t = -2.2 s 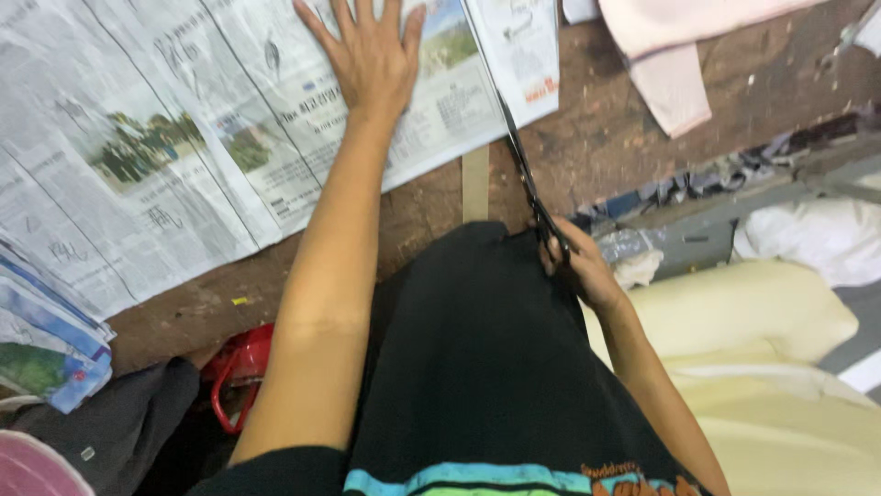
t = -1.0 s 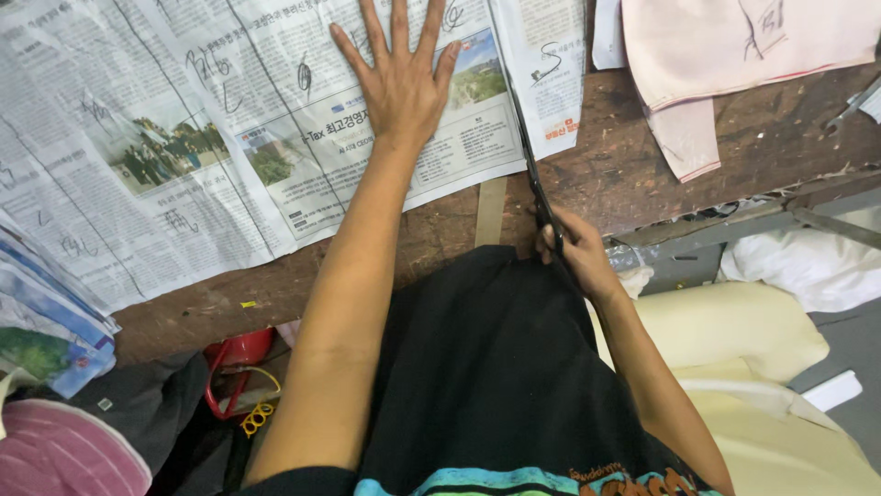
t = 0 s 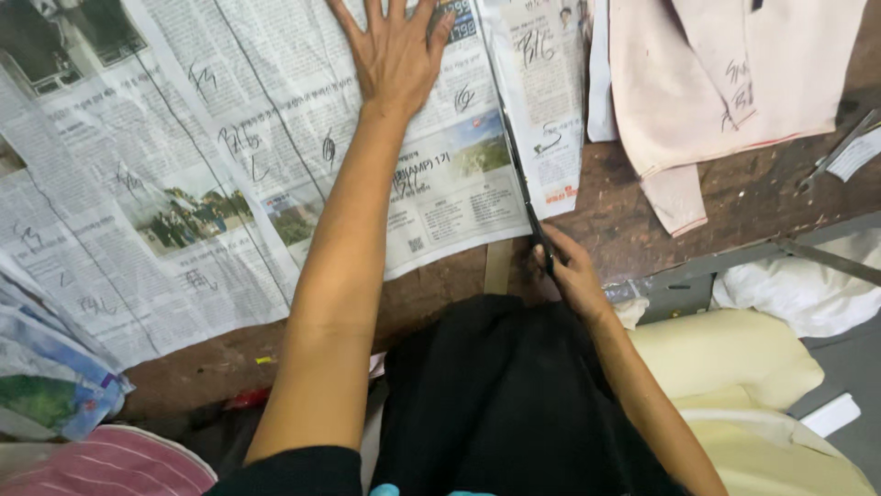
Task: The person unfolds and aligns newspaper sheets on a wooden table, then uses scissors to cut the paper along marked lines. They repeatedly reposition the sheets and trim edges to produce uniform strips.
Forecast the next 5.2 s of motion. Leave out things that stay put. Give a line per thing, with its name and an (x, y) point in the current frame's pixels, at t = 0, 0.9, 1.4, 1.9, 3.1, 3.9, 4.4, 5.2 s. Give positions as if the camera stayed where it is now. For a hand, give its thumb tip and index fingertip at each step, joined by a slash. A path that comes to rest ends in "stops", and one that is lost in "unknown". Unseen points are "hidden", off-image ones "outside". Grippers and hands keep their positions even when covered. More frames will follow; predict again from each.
black tailor's scissors: (530, 209) (529, 220) (530, 185) (523, 170) (502, 89) (484, 24) outside outside
large marked newspaper sheet: (227, 145) (231, 169) (230, 169) (229, 169) (219, 162) stops
right hand: (536, 251)/(532, 229) (537, 262)/(534, 239) (541, 232)/(537, 211) (533, 216)/(533, 195) (509, 136)/(502, 128) (494, 75)/(486, 75) (480, 33)/(470, 32) outside

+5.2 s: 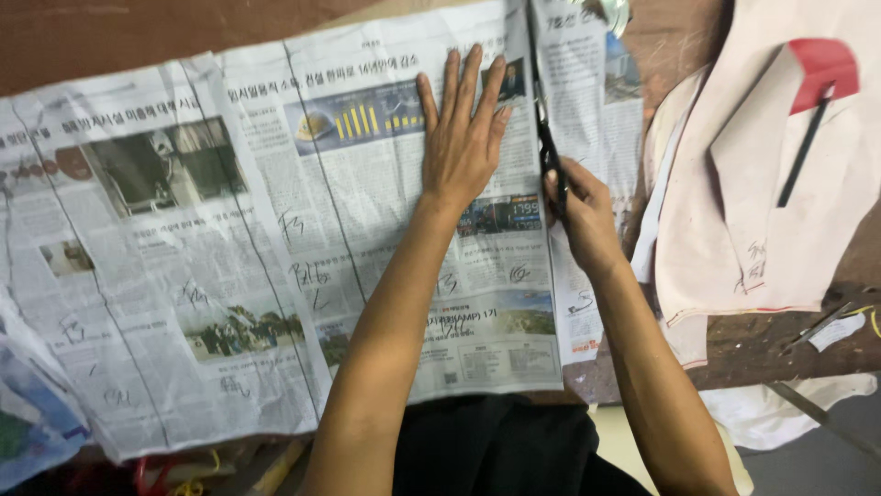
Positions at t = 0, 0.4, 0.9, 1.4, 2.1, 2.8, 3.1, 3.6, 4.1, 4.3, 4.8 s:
black tailor's scissors: (542, 121) (584, 159) (562, 258) (484, 321) (400, 339) (320, 407) (312, 468) (294, 486) (279, 494) (279, 493) (270, 492)
large marked newspaper sheet: (279, 248) (277, 246) (290, 243) (294, 243) (255, 295) (219, 442) stops
left hand: (505, 110)/(498, 61) (492, 135)/(455, 82) (401, 252)/(358, 211) (358, 289)/(318, 258) (254, 322)/(245, 295) (179, 389)/(133, 343) (179, 417)/(140, 352) (179, 415)/(137, 354) (186, 415)/(144, 352) (185, 414)/(137, 354) (185, 415)/(137, 354)
right hand: (546, 176)/(536, 167) (585, 211)/(574, 196) (569, 316)/(552, 296) (506, 365)/(487, 344) (426, 380)/(410, 356) (323, 454)/(327, 451) outside/(330, 491) outside outside outside outside

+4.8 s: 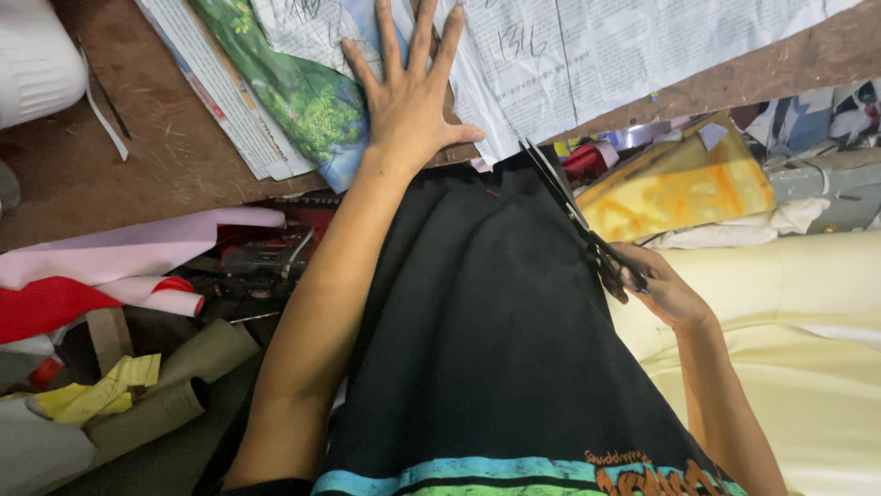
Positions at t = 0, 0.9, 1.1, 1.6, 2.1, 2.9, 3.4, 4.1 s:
black tailor's scissors: (582, 229) (583, 234) (582, 231) (562, 209) (541, 190) (514, 158) (507, 141) (483, 99)
left hand: (477, 138)/(455, 9) (478, 142)/(454, 9) (477, 141)/(453, 9) (476, 138)/(453, 10) (477, 139)/(444, 9) (470, 134)/(435, 16) (441, 36)/outside (442, 52)/outside
right hand: (626, 274)/(597, 264) (623, 276)/(602, 275) (618, 275)/(599, 269) (592, 256)/(577, 232) (564, 246)/(555, 221) (532, 214)/(523, 192) (525, 197)/(516, 176) (503, 157)/(494, 143)

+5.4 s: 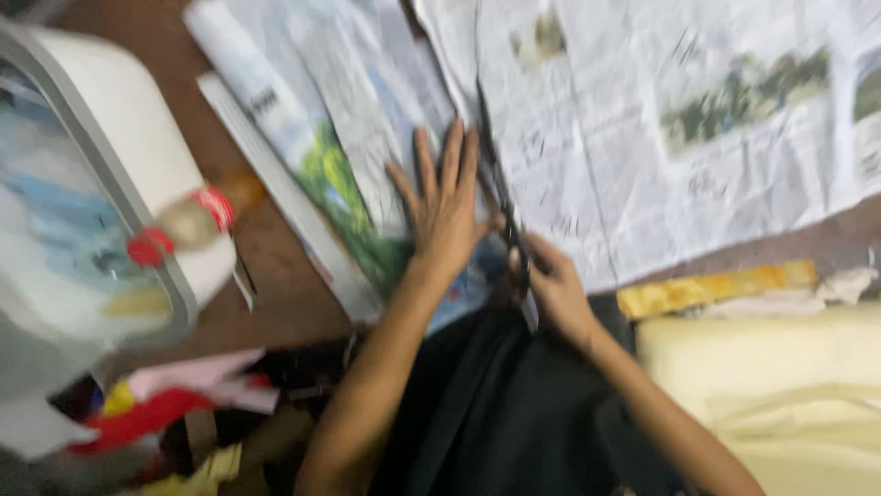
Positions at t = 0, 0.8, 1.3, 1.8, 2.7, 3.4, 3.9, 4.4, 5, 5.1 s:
black tailor's scissors: (504, 200) (483, 149) (475, 109) (472, 75) outside outside outside outside outside outside
left hand: (504, 223)/(469, 132) (489, 195)/(472, 136) (482, 198)/(474, 152) (511, 212)/(456, 144) (517, 230)/(460, 145) (517, 221)/(468, 140) (511, 219)/(461, 145) (499, 205)/(461, 142) (501, 213)/(459, 143) (486, 209)/(459, 143)
right hand: (512, 257)/(505, 238) (483, 214)/(476, 196) (469, 171)/(453, 169) (458, 126)/(441, 124) (457, 50)/(441, 54) (446, 1)/(429, 5) outside outside outside outside

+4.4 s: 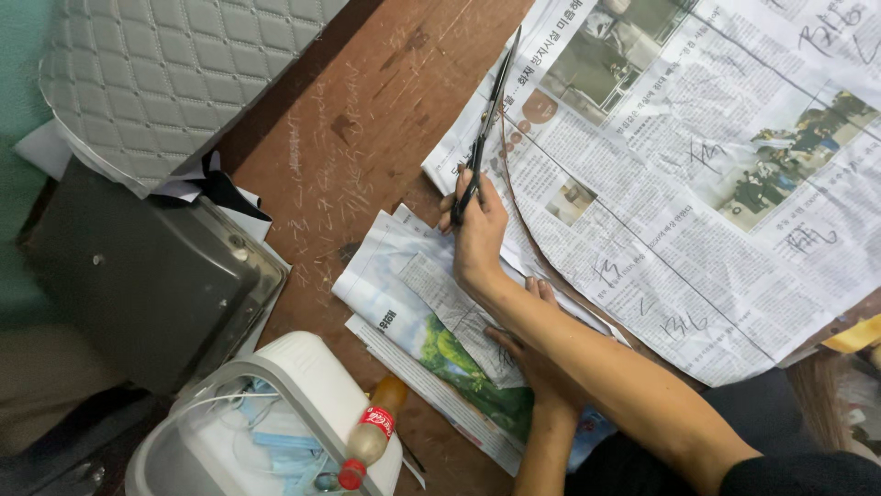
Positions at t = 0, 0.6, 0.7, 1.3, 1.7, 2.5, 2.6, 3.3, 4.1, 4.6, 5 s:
black tailor's scissors: (482, 138) (489, 115) (494, 108) (723, 259) (832, 395) (817, 392) (800, 382) (777, 354) (771, 338) (744, 310) (700, 277)
curved triangular newspaper offcut: (452, 165) (452, 165) (452, 165) (469, 188) hidden hidden hidden hidden hidden hidden hidden
left hand: (598, 326)/(538, 287) (603, 334)/(537, 290) (587, 331)/(537, 288) (493, 276)/(478, 261) (393, 283)/(326, 292) (672, 331)/(617, 261) (672, 334)/(613, 261) (679, 332)/(618, 258) (688, 326)/(620, 257) (650, 300)/(588, 230) (653, 300)/(589, 227)
right hand: (466, 175)/(454, 178) (472, 151)/(459, 160) (476, 147)/(464, 158) (749, 294)/(732, 281) outside/(878, 444) outside/(856, 422) outside/(842, 414) (840, 416)/(809, 382) (822, 391)/(790, 359) (789, 359)/(759, 332) (754, 329)/(729, 315)

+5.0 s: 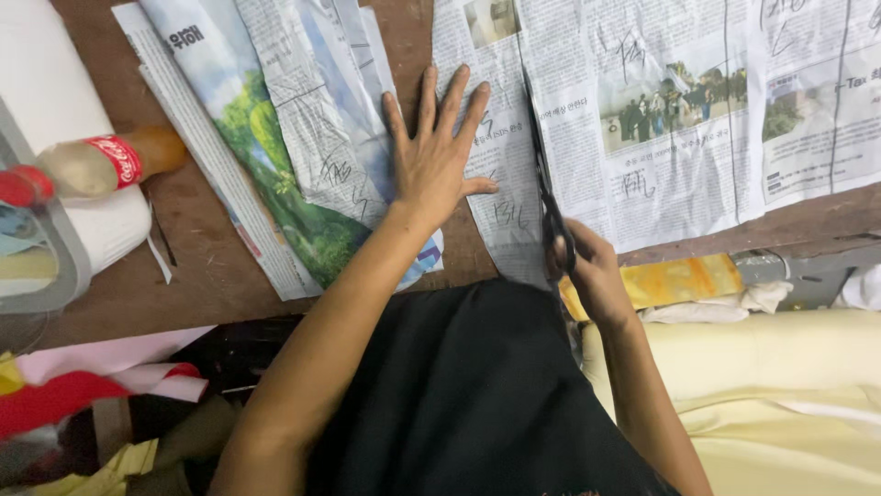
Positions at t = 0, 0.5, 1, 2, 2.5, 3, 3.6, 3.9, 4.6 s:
black tailor's scissors: (544, 186) (537, 156) (539, 164) (523, 74) (519, 19) outside (590, 168) (608, 204) (675, 300)
tapered newspaper pattern piece: (493, 124) (493, 124) (493, 124) (493, 124) (493, 124) (493, 124) (480, 118) (446, 104) (309, 143)
left hand: (495, 195)/(485, 87) (494, 199)/(474, 87) (503, 180)/(482, 81) (481, 82)/outside (483, 77)/outside (476, 78)/outside (464, 91)/(468, 21) (412, 73)/(431, 40) (578, 162)/(588, 97)
right hand: (556, 243)/(543, 230) (548, 209)/(537, 200) (554, 214)/(538, 203) (534, 144)/(520, 140) (531, 81)/(516, 86) (525, 51)/(509, 55) (596, 216)/(580, 215) (608, 253)/(594, 241) (688, 352)/(663, 326)

